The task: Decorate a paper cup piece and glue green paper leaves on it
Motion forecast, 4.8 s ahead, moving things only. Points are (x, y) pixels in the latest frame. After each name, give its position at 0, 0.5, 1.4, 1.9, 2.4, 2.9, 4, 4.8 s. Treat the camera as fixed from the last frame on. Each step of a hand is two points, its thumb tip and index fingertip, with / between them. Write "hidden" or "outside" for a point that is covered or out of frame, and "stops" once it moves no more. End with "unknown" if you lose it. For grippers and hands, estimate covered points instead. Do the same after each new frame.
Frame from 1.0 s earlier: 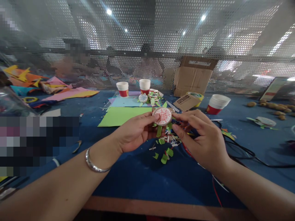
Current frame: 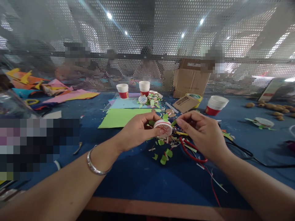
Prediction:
round paper cup piece with green leaves: (163, 128) (162, 129) (162, 129) (164, 125) (163, 131) (163, 134) (165, 129) (154, 117)
left hand: (168, 132)/(163, 127) (165, 133)/(163, 127) (166, 133)/(162, 129) (169, 132)/(162, 124) (163, 132)/(163, 130) (164, 136)/(164, 136) (168, 130)/(161, 129) (157, 110)/(156, 116)
right hand: (177, 120)/(177, 123) (177, 128)/(169, 122) (171, 129)/(171, 121) (171, 129)/(172, 127) (170, 129)/(169, 121) (169, 132)/(168, 130) (176, 119)/(173, 120) (180, 125)/(176, 119)

